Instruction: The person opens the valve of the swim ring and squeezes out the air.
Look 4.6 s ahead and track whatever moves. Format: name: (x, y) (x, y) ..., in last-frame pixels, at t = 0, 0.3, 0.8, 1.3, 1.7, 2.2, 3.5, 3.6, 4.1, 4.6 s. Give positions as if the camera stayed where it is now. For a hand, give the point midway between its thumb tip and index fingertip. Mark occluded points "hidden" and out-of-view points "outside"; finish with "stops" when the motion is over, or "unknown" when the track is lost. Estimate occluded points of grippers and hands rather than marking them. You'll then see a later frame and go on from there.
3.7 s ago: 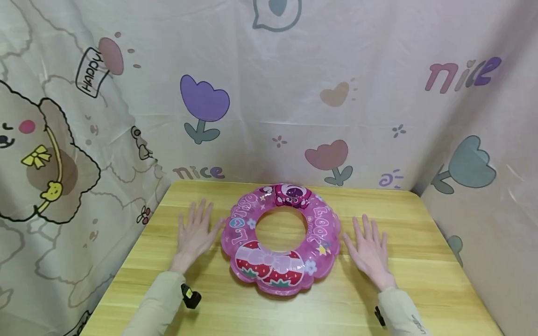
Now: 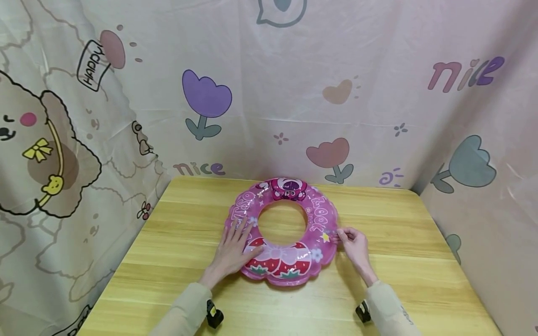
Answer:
left hand: (251, 237) (252, 237) (255, 237) (258, 231) (262, 230) (263, 234) stops
right hand: (334, 233) (338, 230) (311, 237) (294, 239) stops

